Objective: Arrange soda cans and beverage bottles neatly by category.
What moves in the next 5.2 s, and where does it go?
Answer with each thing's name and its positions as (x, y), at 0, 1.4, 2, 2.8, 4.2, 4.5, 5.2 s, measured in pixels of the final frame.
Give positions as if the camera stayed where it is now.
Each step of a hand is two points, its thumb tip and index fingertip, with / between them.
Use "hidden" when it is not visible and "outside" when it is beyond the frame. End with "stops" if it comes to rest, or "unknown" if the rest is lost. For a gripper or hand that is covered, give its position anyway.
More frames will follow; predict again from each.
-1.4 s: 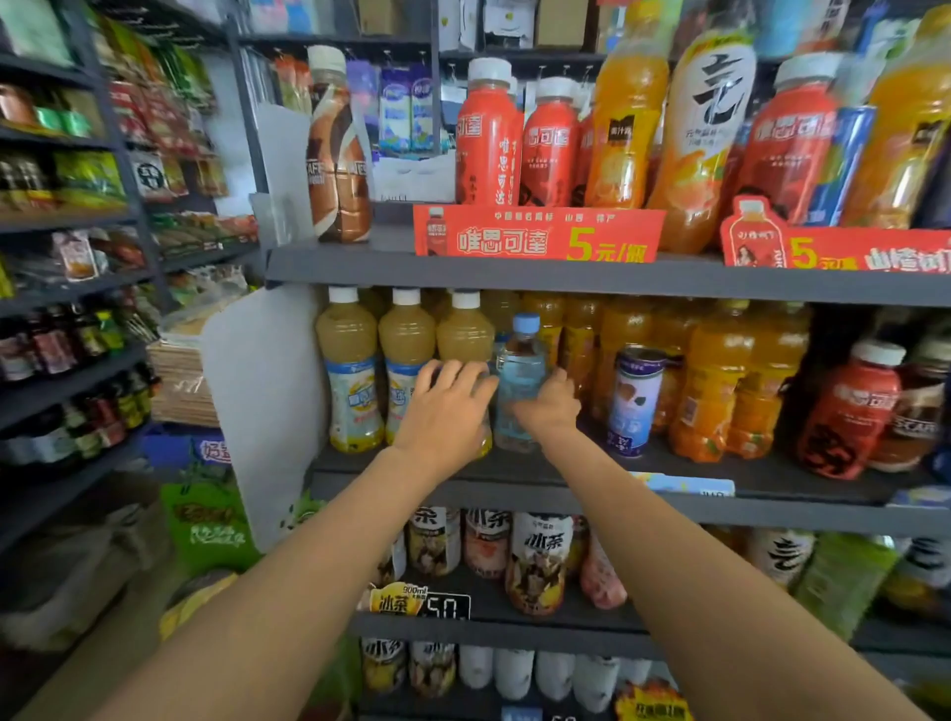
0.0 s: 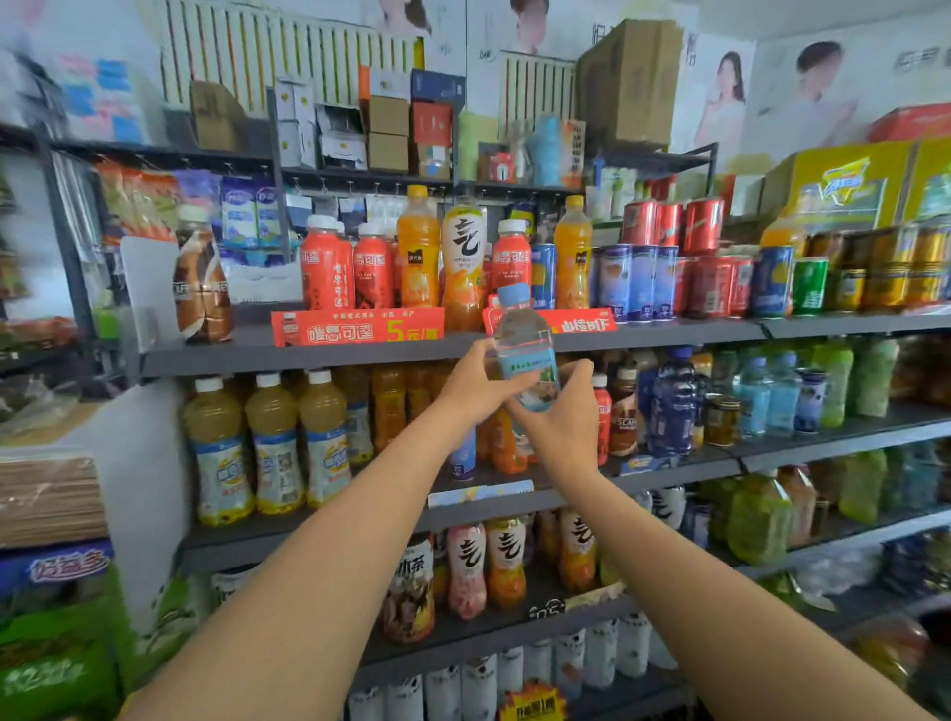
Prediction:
water bottle with light blue label: (525, 349) (803, 401) outside outside outside outside hidden
left hand: (535, 372)/(509, 344) (793, 409)/(753, 386) outside outside outside outside (928, 399)/(912, 385)
right hand: (501, 394)/(549, 380) (780, 401)/(775, 390) outside outside outside outside (939, 432)/(915, 400)

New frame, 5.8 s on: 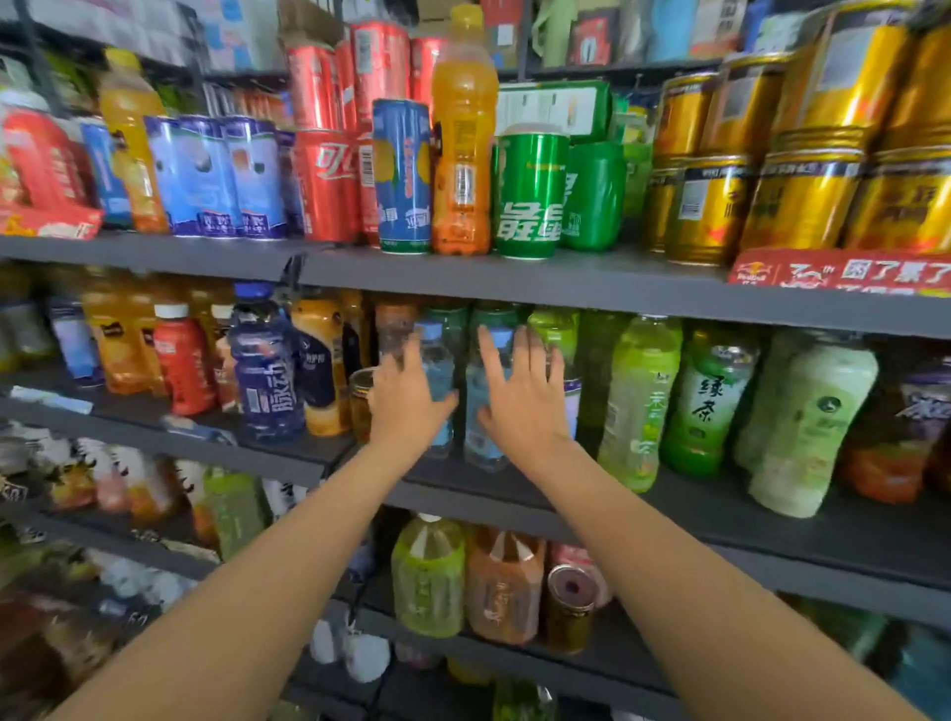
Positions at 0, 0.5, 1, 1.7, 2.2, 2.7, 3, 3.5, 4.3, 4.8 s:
water bottle with light blue label: (486, 398) (486, 398) (500, 437) outside outside outside outside hidden hidden hidden
water bottle with light blue label: (434, 387) (434, 387) (434, 387) (434, 387) (434, 387) (434, 387) (434, 387) (434, 387) (434, 387) (420, 411)
left hand: (454, 389)/(411, 328) (440, 391)/(407, 314) (468, 419)/(479, 370) unknown
right hand: (480, 394)/(489, 315) (461, 418)/(481, 333) (471, 443)/(468, 359) unknown

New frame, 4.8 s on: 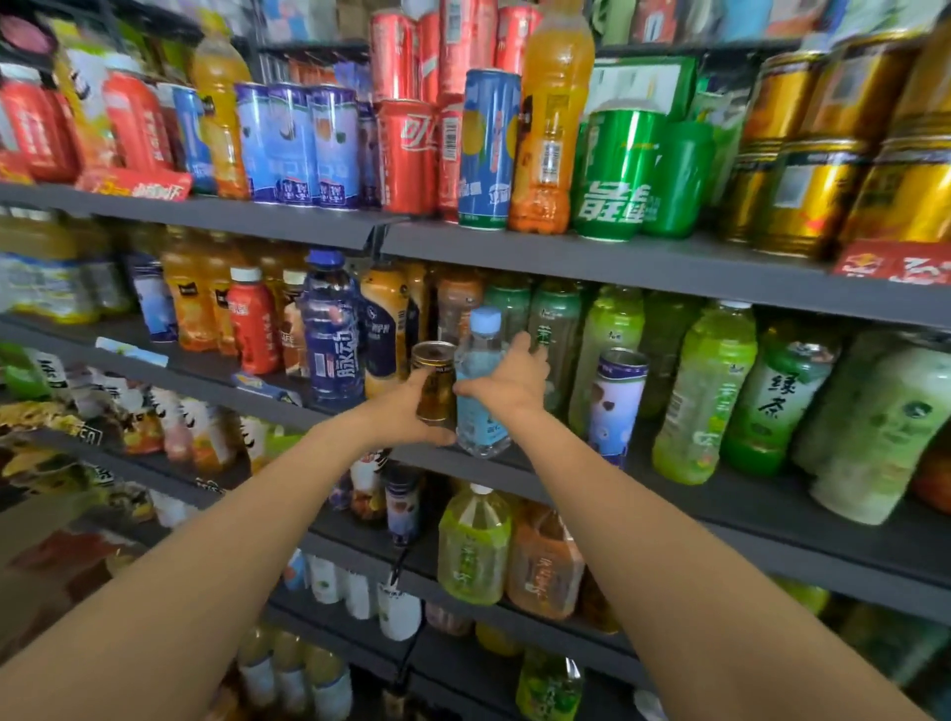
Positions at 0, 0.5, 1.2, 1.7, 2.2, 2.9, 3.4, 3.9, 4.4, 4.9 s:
water bottle with light blue label: (481, 384) outside outside outside outside hidden hidden hidden hidden hidden
blue and purple drink can: (615, 406) (615, 406) (615, 406) (615, 406) (615, 406) (615, 406) (615, 406) (615, 406) (561, 392) (159, 216)
left hand: (458, 439)/(445, 374) outside outside outside outside outside outside (552, 446)/(579, 359) (469, 429)/(487, 355) (193, 275)/(159, 187)
right hand: (454, 381)/(511, 340) outside outside outside outside outside outside (621, 425)/(619, 343) (542, 384)/(579, 357) (75, 171)/(159, 128)

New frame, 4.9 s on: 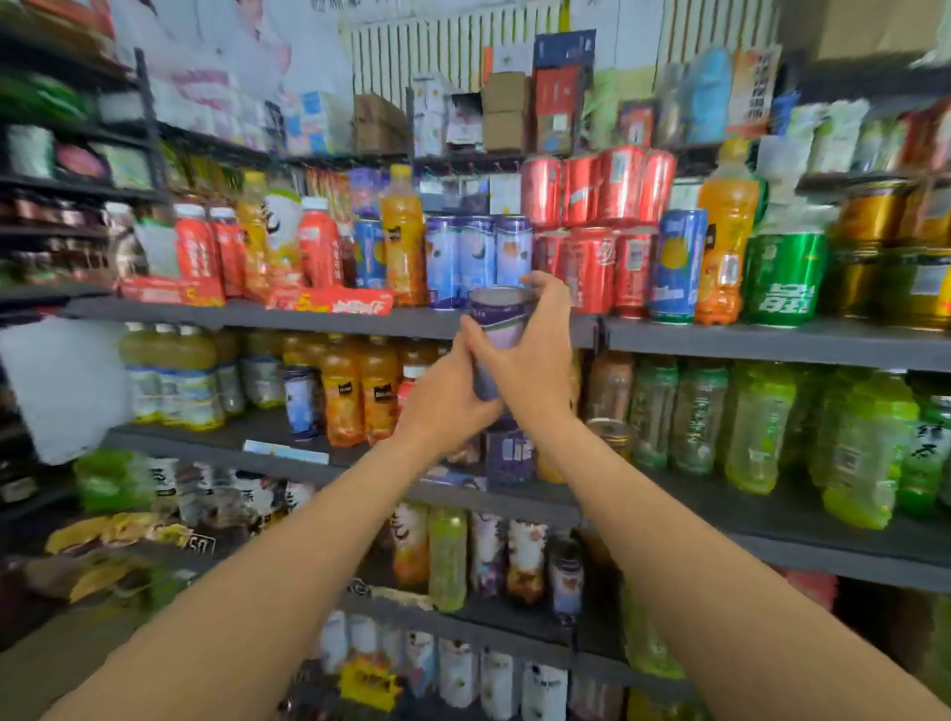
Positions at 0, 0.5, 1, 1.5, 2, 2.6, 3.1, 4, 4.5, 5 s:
blue and purple drink can: (499, 342) (452, 233) (502, 273) (502, 263) stops
orange juice bottle with yellow cap: (403, 238) (403, 238) (403, 238) (403, 238) (402, 242) (339, 190) (300, 356) (361, 401) stops
left hand: (512, 387)/(470, 316) (452, 249)/(436, 221) (446, 274)/(450, 256) (341, 250)/(341, 211) (311, 252)/(320, 210) (318, 265)/(311, 222) (305, 398)/(304, 363) (332, 430)/(350, 396) (287, 414)/(296, 386) (252, 415)/(254, 381)
right hand: (463, 314)/(517, 277) (421, 200)/(468, 179) (475, 250)/(524, 213) (357, 212)/(374, 150) (387, 233)/(414, 167) (308, 172)/(353, 120) (264, 349)/(300, 292) (343, 393)/(377, 355) (276, 392)/(284, 357) (276, 384)/(294, 370)

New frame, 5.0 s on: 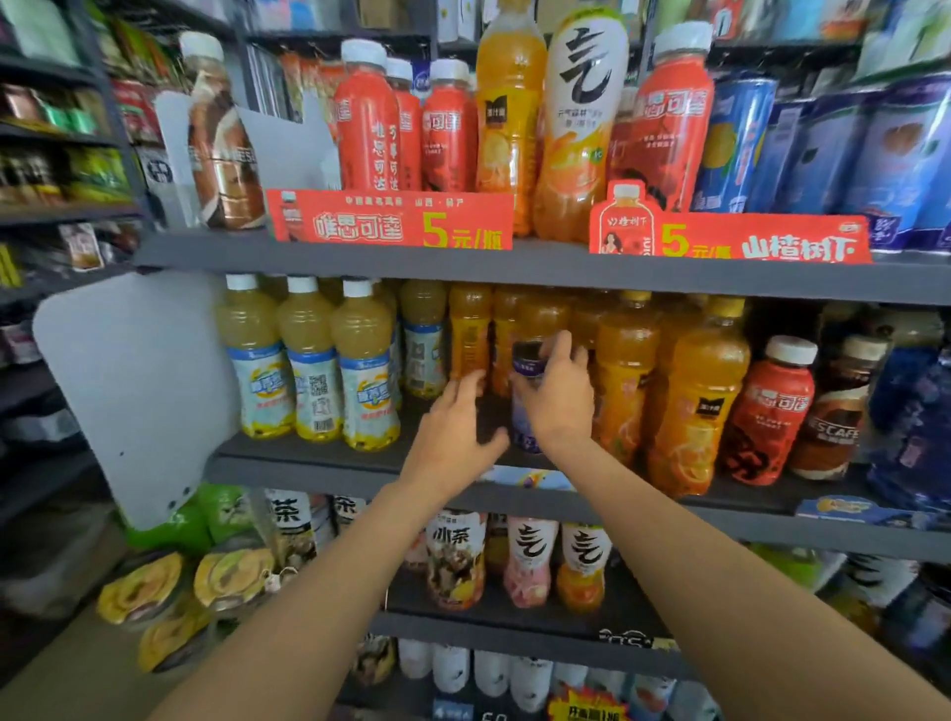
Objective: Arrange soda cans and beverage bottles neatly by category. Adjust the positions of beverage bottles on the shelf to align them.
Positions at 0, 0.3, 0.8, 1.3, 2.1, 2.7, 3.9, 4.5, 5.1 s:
blue and purple drink can: (906, 164) (906, 164) (906, 164) outside outside stops
blue and purple drink can: (530, 394) (565, 392) outside outside outside hidden outside stops
blue can with yellow circle: outside outside outside outside outside outside outside (837, 113) (775, 155)
left hand: (504, 427)/(482, 367) (575, 425)/(536, 360) outside outside outside outside outside (788, 88)/(807, 9) (764, 156)/(767, 56)
right hand: (515, 370)/(545, 347) (546, 374)/(585, 345) outside outside outside outside outside (812, 67)/outside (783, 177)/(794, 69)

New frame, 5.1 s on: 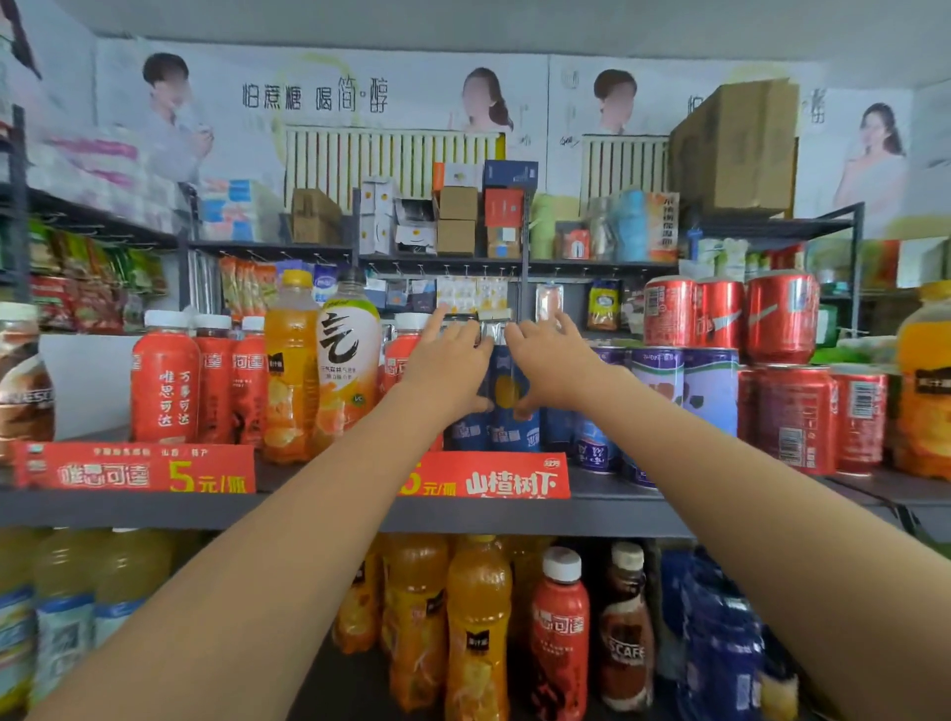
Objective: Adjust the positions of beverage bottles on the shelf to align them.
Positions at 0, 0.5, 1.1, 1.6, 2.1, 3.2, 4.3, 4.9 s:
orange juice bottle with yellow cap: (927, 382) (927, 382) (927, 382) (927, 382) (940, 374) outside (364, 620) (373, 602)
left hand: (497, 399)/(490, 328) (468, 367)/(488, 326) (706, 319)/(706, 273) outside outside outside (363, 683)/(350, 604) (335, 671)/(327, 586)
right hand: (514, 416)/(509, 337) (499, 407)/(502, 336) (726, 315)/(731, 294) outside (929, 361)/outside outside/(697, 692) (372, 603)/(350, 591) (363, 688)/(341, 656)

